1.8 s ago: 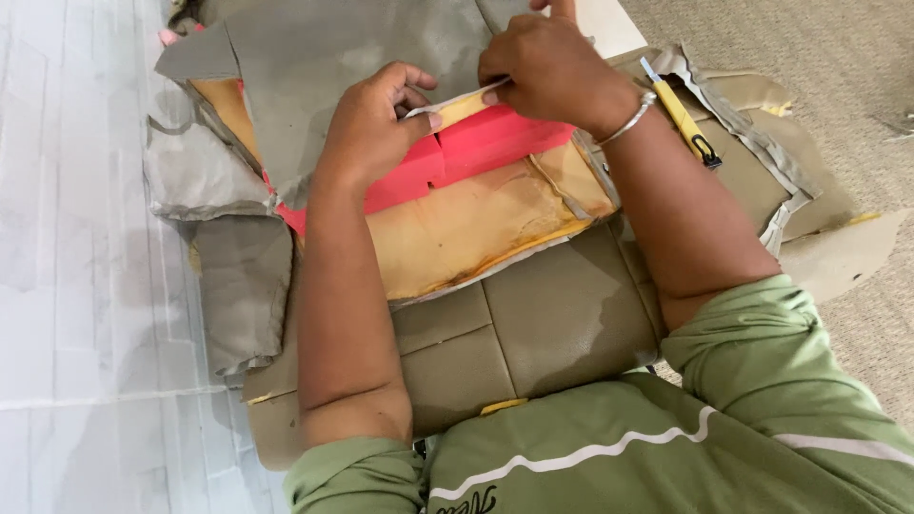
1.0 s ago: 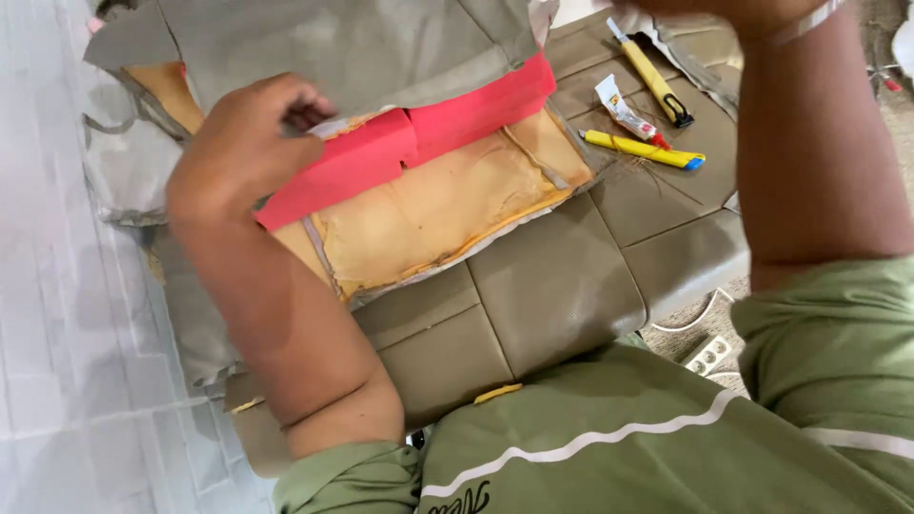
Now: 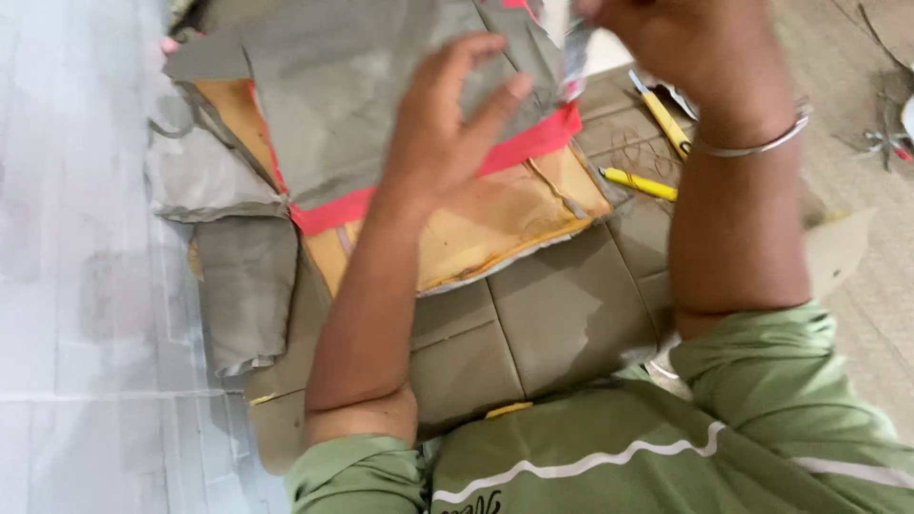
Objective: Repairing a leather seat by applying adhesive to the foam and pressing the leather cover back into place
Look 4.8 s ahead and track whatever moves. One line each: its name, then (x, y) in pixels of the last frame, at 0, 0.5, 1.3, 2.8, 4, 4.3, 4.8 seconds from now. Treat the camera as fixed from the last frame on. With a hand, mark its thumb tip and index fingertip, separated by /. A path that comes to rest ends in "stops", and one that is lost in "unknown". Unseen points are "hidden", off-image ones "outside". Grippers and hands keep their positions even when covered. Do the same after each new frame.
white glue tube with red nozzle: (576, 60) (556, 0) outside (479, 21) (484, 41) (523, 56) (503, 82)
left hand: (521, 89)/(503, 52) (519, 96)/(525, 90) (479, 73)/(466, 38) (454, 80)/(451, 102) (469, 82)/(457, 94) (448, 145)/(422, 103) (355, 156)/(359, 141)
right hand: (568, 7)/(616, 23) (529, 9)/(555, 15) (492, 30)/(512, 25) (470, 80)/(490, 95) (478, 56)/(447, 26) (475, 33)/(464, 47) (469, 76)/(469, 64)

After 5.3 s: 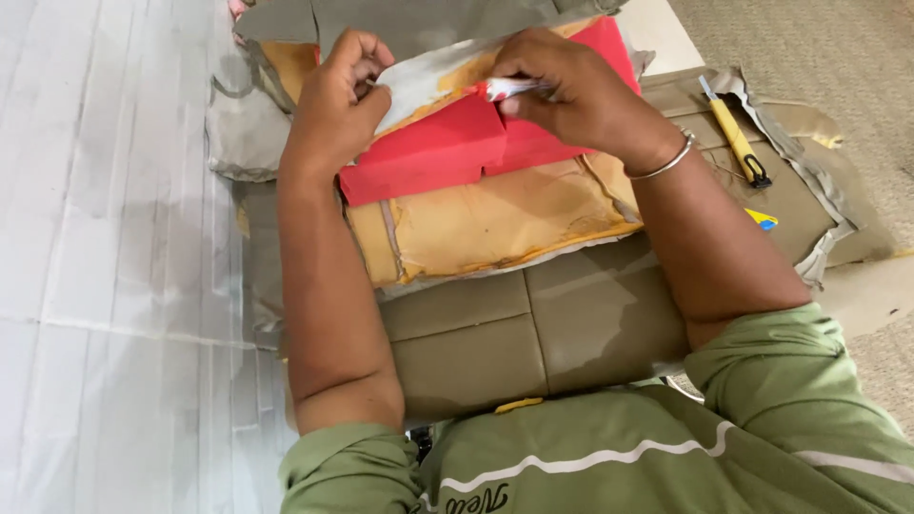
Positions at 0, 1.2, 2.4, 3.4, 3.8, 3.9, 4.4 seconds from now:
white glue tube with red nozzle: (511, 87) (542, 55) (413, 98) (382, 114) (378, 116) (392, 113) (486, 60)
left hand: (382, 89)/(388, 73) (344, 101)/(386, 53) (362, 125)/(374, 96) (337, 148)/(375, 76) (363, 130)/(368, 71) (363, 126)/(367, 70) (371, 112)/(363, 70)
right hand: (497, 102)/(495, 88) (535, 68)/(530, 42) (421, 108)/(405, 96) (397, 103)/(383, 94) (398, 95)/(397, 103) (415, 99)/(407, 98) (492, 68)/(471, 44)

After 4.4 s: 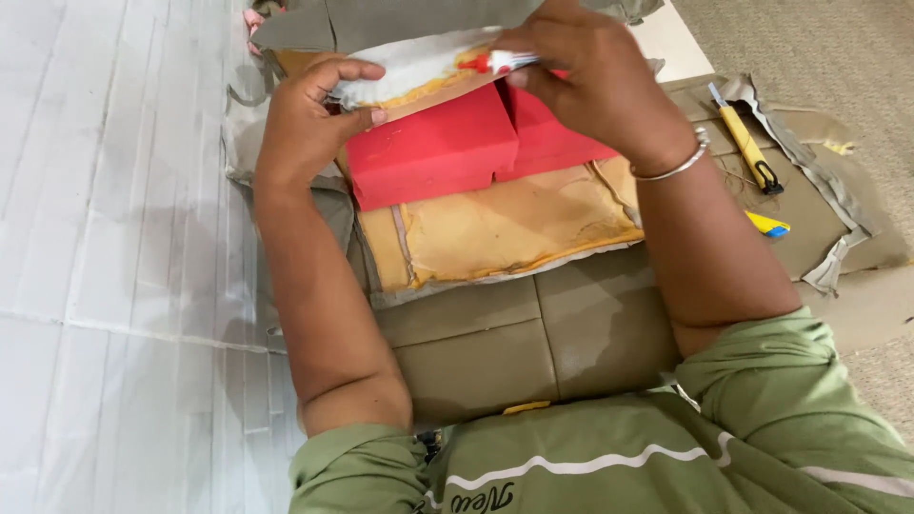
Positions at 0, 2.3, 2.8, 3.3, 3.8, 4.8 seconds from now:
white glue tube with red nozzle: (503, 61) hidden (674, 122) (637, 109) (646, 86) (611, 106)
grey leather seat cover with foam and red lining: (443, 121) (479, 118) (462, 121) (470, 111) (472, 102) (481, 98)
left hand: (387, 113)/(380, 72) (502, 149)/(501, 126) (568, 235)/(602, 216) (568, 152)/(571, 144) (564, 132)/(568, 134) (578, 127)/(579, 151)
right hand: (508, 69)/(488, 46) (634, 75)/(678, 79) (661, 138)/(653, 130) (638, 124)/(618, 120) (643, 106)/(626, 94) (600, 133)/(608, 101)

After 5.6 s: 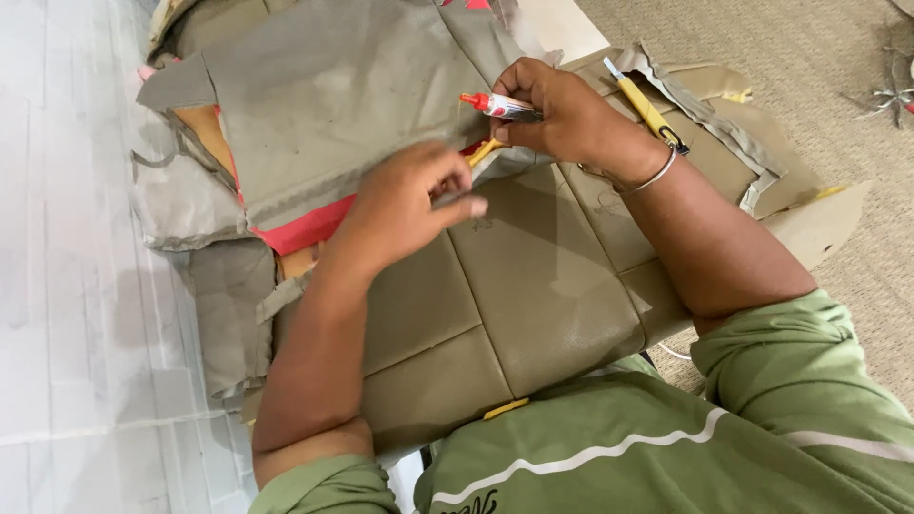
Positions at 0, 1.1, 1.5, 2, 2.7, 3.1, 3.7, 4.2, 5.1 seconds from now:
white glue tube with red nozzle: (503, 106) (499, 117) (502, 110) (508, 89) (511, 105) (510, 100) (551, 112) (508, 143) (499, 129)
left hand: (475, 209)/(461, 191) (481, 193)/(485, 177) (474, 184)/(483, 162) (473, 179)/(473, 183) (433, 153)/(458, 168) (459, 191)/(507, 158) (467, 208)/(487, 141) (468, 204)/(479, 132) (467, 204)/(474, 123)
right hand: (493, 136)/(498, 107) (492, 144)/(491, 113) (493, 137)/(496, 110) (503, 117)/(509, 90) (517, 133)/(507, 97) (509, 124)/(508, 96) (546, 129)/(533, 110) (514, 141)/(497, 131) (512, 123)/(497, 119)

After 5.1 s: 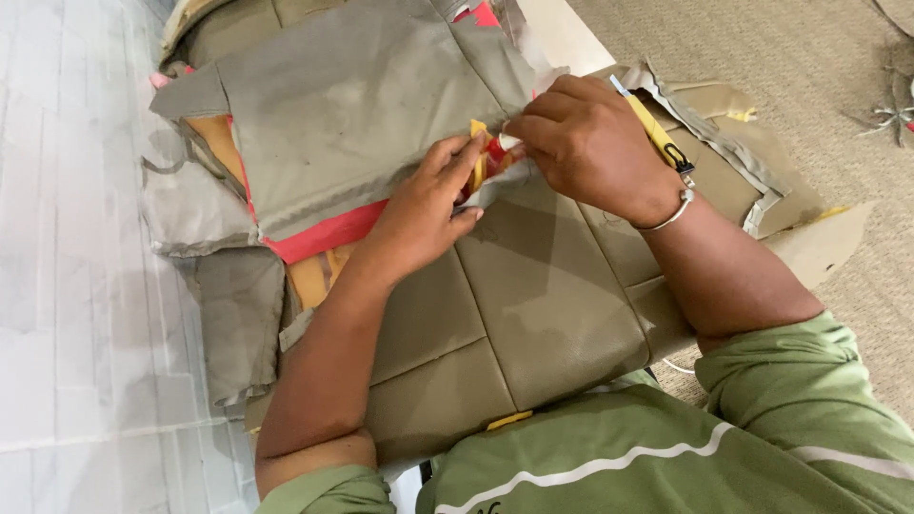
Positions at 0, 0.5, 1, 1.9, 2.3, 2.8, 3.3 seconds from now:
white glue tube with red nozzle: (508, 143) (509, 166) (511, 142) (511, 161) (507, 161) (506, 154) (508, 145)
right hand: (521, 137)/(507, 133) (513, 159)/(511, 151) (529, 133)/(512, 133) (529, 145)/(513, 146) (519, 148)/(504, 143) (524, 139)/(511, 140) (522, 137)/(512, 137)

